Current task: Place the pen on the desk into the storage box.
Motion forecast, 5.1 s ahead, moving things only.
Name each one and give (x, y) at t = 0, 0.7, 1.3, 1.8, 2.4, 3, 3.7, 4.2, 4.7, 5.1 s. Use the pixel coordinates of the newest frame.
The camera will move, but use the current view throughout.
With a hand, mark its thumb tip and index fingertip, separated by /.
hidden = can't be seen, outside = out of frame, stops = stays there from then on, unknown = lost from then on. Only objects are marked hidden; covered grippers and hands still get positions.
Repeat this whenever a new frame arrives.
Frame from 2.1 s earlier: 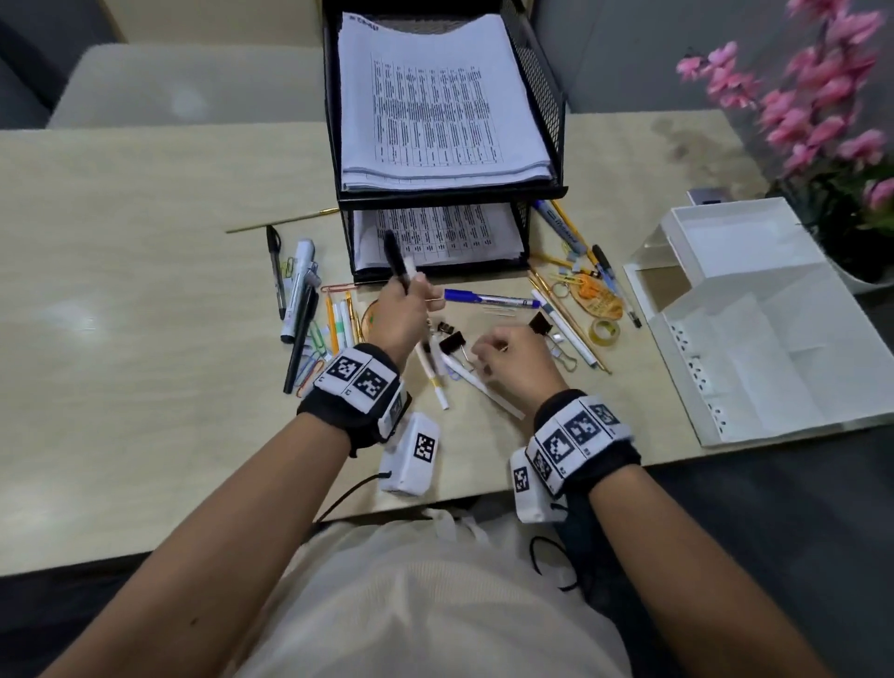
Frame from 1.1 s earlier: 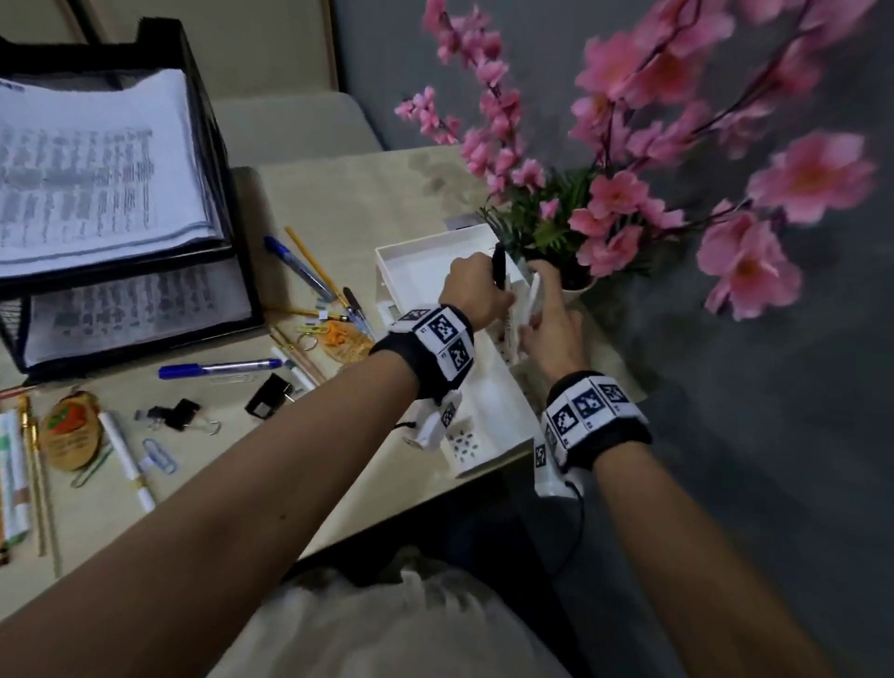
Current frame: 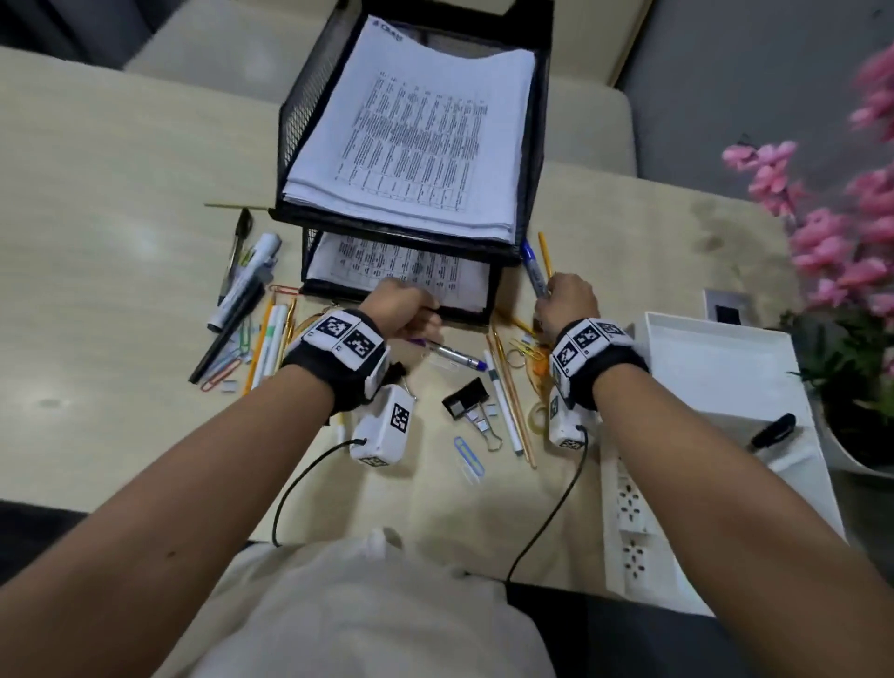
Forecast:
blue-capped grey marker: (535, 273) (469, 282) (475, 329) (425, 287) (590, 340) (797, 428) (782, 456) stops
yellow pencil: (546, 259) (554, 273) (497, 365) (419, 349) (603, 360) (804, 472) hidden hidden hidden hidden
yellow pencil with eraser tip: (514, 323) (514, 323) (514, 323) (512, 310) (807, 342) outside (873, 435) (828, 458) stops
slim dark-capped pen: (585, 355) (585, 355) (585, 355) (585, 355) (585, 355) (585, 355) (585, 355) (586, 346) (492, 355) (414, 357)
white pen with grey band: (503, 401) (503, 401) (503, 401) (503, 401) (503, 401) (503, 401) (503, 401) (503, 401) (500, 391) (498, 383)
left hand: (430, 303)/(437, 307) (482, 289)/(482, 301) (504, 291)/(511, 307) (451, 290)/(449, 307) (623, 341)/(604, 344) (821, 472)/(803, 444) (707, 371)/(724, 368) (418, 341)/(438, 349) (488, 321)/(494, 348) (432, 320)/(435, 338)
right hand: (549, 302)/(550, 298) (562, 307)/(551, 303) (498, 366)/(498, 367) (523, 317)/(530, 314) (761, 351)/(817, 329) (853, 482)/outside (831, 467)/(875, 422) (563, 377)/(579, 372) (504, 380)/(508, 368) (513, 408)/(513, 404)

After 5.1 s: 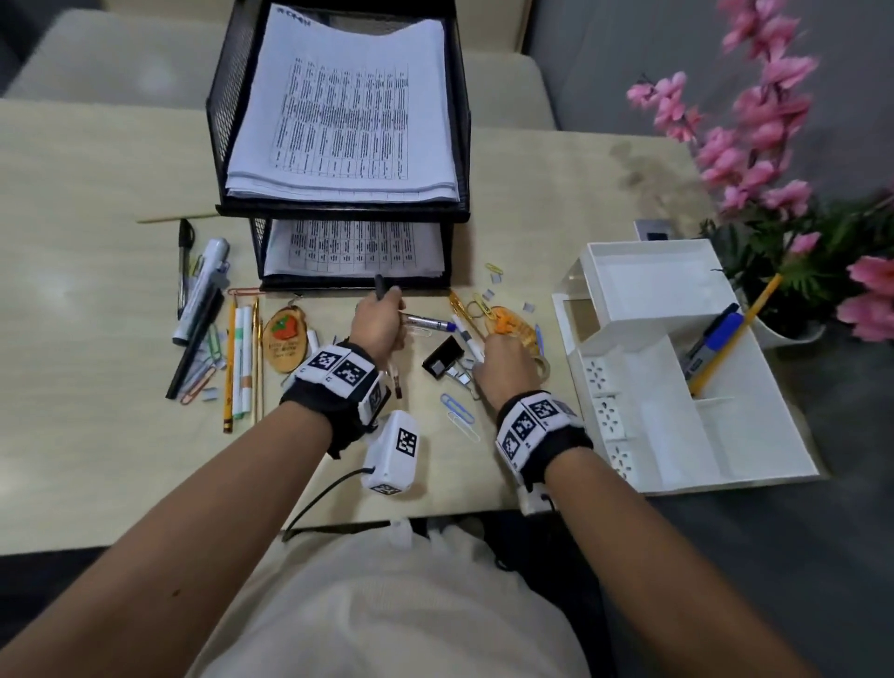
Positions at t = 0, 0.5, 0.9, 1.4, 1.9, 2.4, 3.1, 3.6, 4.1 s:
slim dark-capped pen: (387, 328) (528, 309) (739, 292) (705, 316) (676, 336) stops
white pen with grey band: (469, 338) (628, 316) (794, 341) (723, 366) stops
blue ballpoint pen: (423, 323) (423, 323) (423, 323) (423, 323) (423, 323) (423, 323) (423, 323) (397, 315) (285, 343)
orange-tipped paintbrush: (464, 313) (464, 313) (464, 313) (464, 313) (464, 313) (451, 333) (371, 368) (240, 333) (244, 321)
pale wooden paintbrush: hidden hidden (467, 337) (467, 337) (467, 337) (459, 340) (444, 346) (251, 339) (254, 330)
left hand: (396, 290)/(403, 305) (545, 277)/(551, 303) (743, 305)/(744, 292) (682, 324)/(702, 264) (427, 353)/(437, 355) (470, 326)/(476, 344) (393, 342)/(399, 349) (271, 326)/(278, 333) (261, 303)/(280, 317)
right hand: (487, 356)/(487, 354) (609, 323)/(620, 308) (776, 354)/(824, 298) (745, 371)/(761, 314) (527, 355)/(518, 349) (481, 384)/(477, 394) (456, 372)/(450, 383) (426, 317)/(421, 316) (326, 357)/(313, 380)

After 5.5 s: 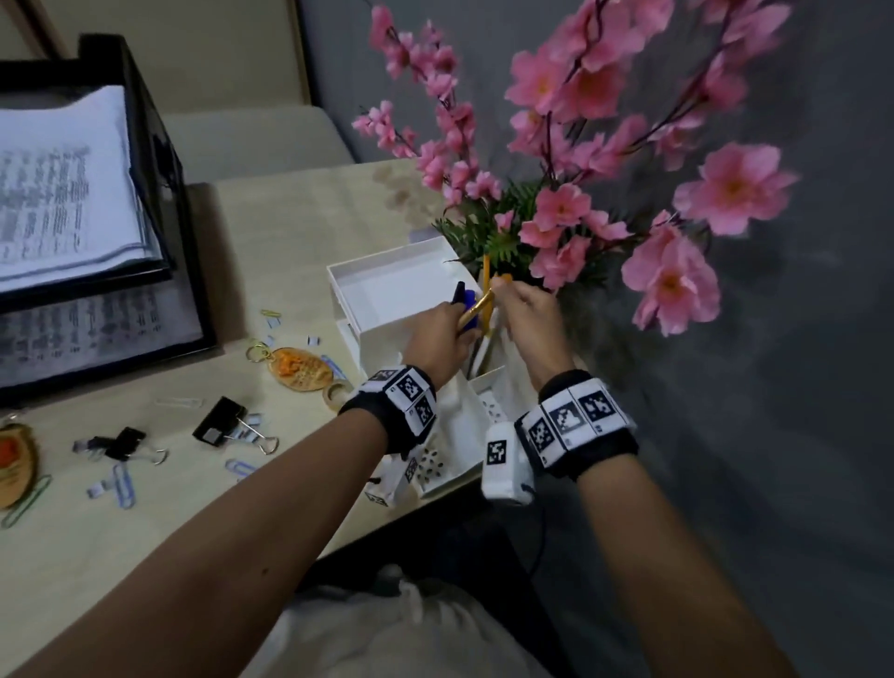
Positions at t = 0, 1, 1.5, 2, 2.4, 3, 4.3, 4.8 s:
orange-tipped paintbrush: (475, 309) (533, 392) (529, 437) stops
pale wooden paintbrush: (476, 313) (535, 405) (506, 422) stops
thin gold paintbrush: outside outside outside outside outside outside (369, 318) (502, 338)
short gold paintbrush: outside outside outside outside outside outside (370, 336) (517, 340)
white pen with orange band: outside outside outside outside outside outside (493, 323) (489, 326)
left hand: (472, 330)/(469, 331) (436, 338)/(437, 285) outside/(36, 420) outside outside outside (383, 299)/(397, 323) (521, 306)/(511, 308)
right hand: (495, 286)/(484, 305) (540, 379)/(552, 366) (158, 361)/(146, 355) outside outside outside (484, 326)/(480, 322) (519, 356)/(512, 360)

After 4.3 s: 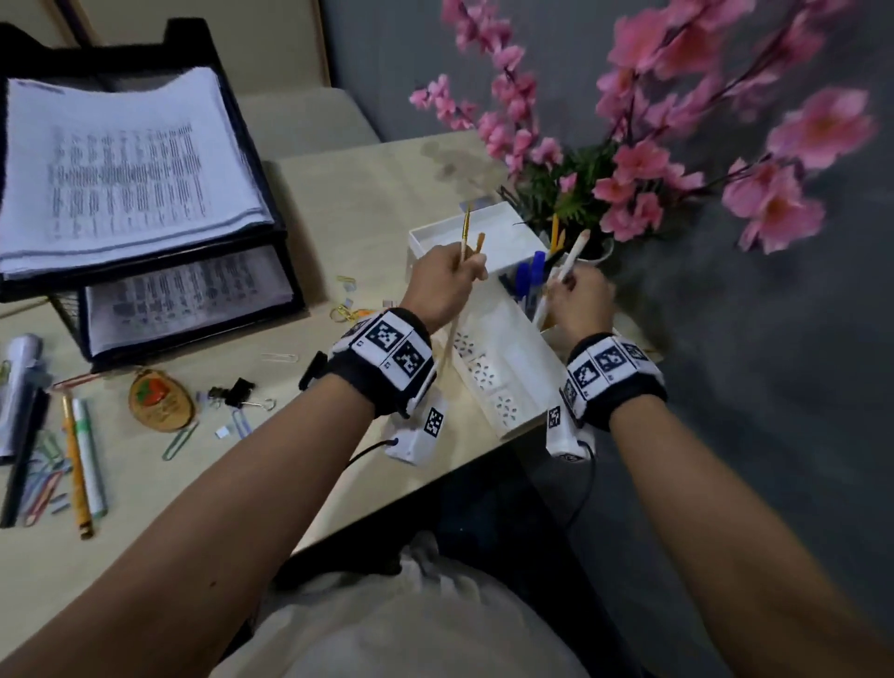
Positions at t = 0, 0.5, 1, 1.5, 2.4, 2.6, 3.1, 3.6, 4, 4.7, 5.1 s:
thin gold paintbrush: (460, 273) (584, 288) (604, 349) hidden hidden hidden hidden hidden hidden hidden hidden
short gold paintbrush: (465, 287) (594, 289) (588, 332) hidden hidden hidden hidden hidden hidden hidden hidden
white pen with green band: (89, 457) (89, 457) (89, 457) (89, 457) (27, 423) outside outside outside outside outside outside
orange-yellow pencil: (75, 464) (75, 464) (75, 464) (75, 464) (75, 464) (68, 464) outside outside outside outside (45, 446)
solid black pen: (24, 456) (24, 456) (24, 456) (24, 456) (24, 456) (24, 456) (24, 456) (61, 445) outside outside outside
thick white marker: (17, 391) (17, 391) (17, 391) (17, 391) (17, 391) (17, 391) (17, 391) (17, 391) (17, 391) (26, 413) (110, 401)
left hand: (479, 252)/(488, 275) (599, 256)/(587, 260) (562, 345)/(569, 333) (338, 339)/(342, 338) outside outside outside outside outside outside (39, 349)/(35, 372)
right hand: (556, 279)/(550, 278) (592, 305)/(586, 308) (620, 334)/(631, 329) (393, 278)/(391, 290) (55, 453)/(65, 460) (27, 448)/(48, 465) (7, 480)/outside (29, 425)/(47, 425) outside (11, 395)/(39, 404) (103, 384)/(79, 386)

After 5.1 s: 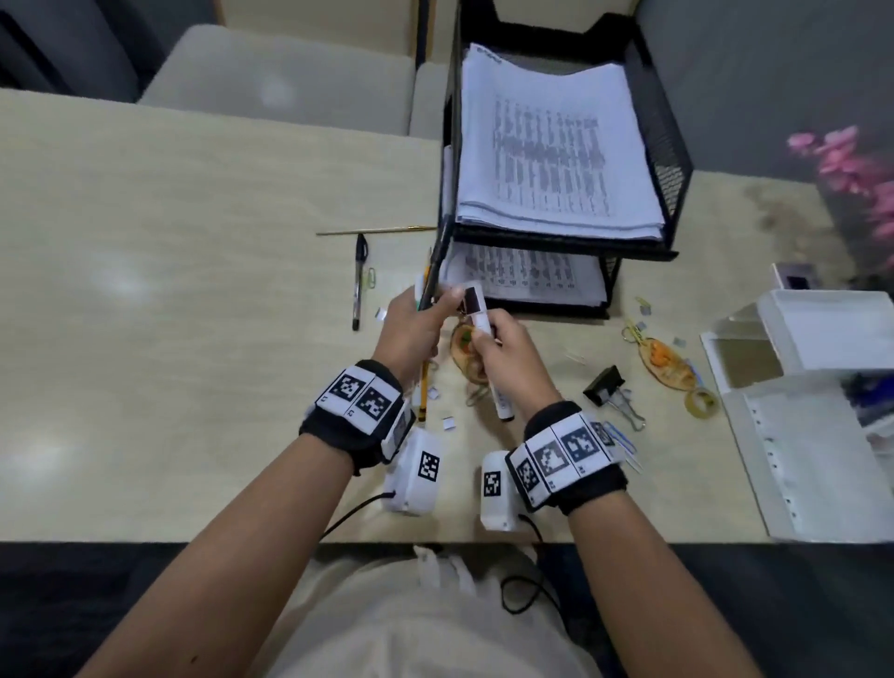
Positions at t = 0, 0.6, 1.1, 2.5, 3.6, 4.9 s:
white pen with green band: (420, 294) (676, 364) hidden outside hidden hidden
orange-yellow pencil: (425, 363) hidden hidden outside hidden hidden
solid black pen: (434, 266) (673, 343) (885, 362) hidden outside outside
thick white marker: (487, 350) (810, 444) outside hidden outside outside
black-capped clear ballpoint pen: (359, 281) (359, 281) (359, 281) (359, 281) (359, 281) (251, 314)
long thin gold paintbrush: (374, 231) (374, 231) (374, 231) (374, 231) (374, 231) (350, 225)
left hand: (459, 287)/(453, 305) (694, 353)/(675, 372) outside/(861, 386) outside (699, 329)/(699, 302) (256, 278)/(254, 284)
right hand: (474, 329)/(461, 325) (802, 413)/(796, 418) outside outside (842, 295)/(825, 265) (383, 225)/(379, 218)

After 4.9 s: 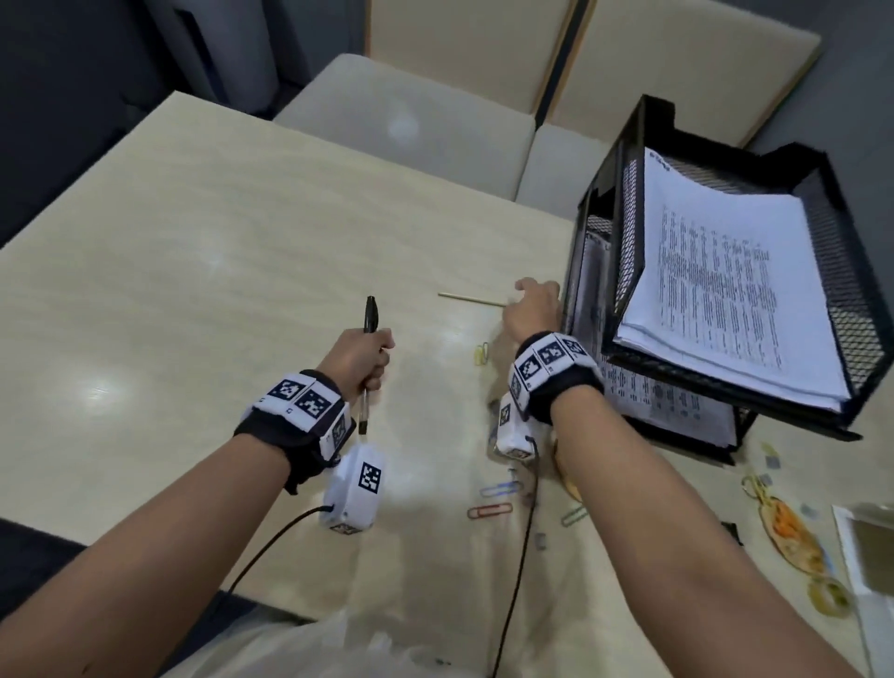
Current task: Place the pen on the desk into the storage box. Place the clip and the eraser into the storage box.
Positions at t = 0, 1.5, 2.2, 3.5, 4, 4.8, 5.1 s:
black-capped clear ballpoint pen: (367, 363) outside hidden hidden hidden hidden hidden
long thin gold paintbrush: (489, 302) outside hidden hidden hidden hidden hidden
large black binder clip: (752, 562) (752, 562) hidden (651, 472) (606, 450) (564, 443) (575, 443)
medium black binder clip: (649, 513) (649, 513) (649, 513) (649, 513) (649, 512) (582, 475) (595, 481)
left hand: (386, 334)/(387, 344) outside outside (670, 496)/(679, 491) (622, 465)/(631, 460) (587, 430)/(597, 459) (595, 437)/(607, 465)
right hand: (516, 306)/(512, 295) outside outside (725, 515)/(729, 485) (635, 522)/(652, 507) (646, 500)/(625, 495) (656, 521)/(640, 506)

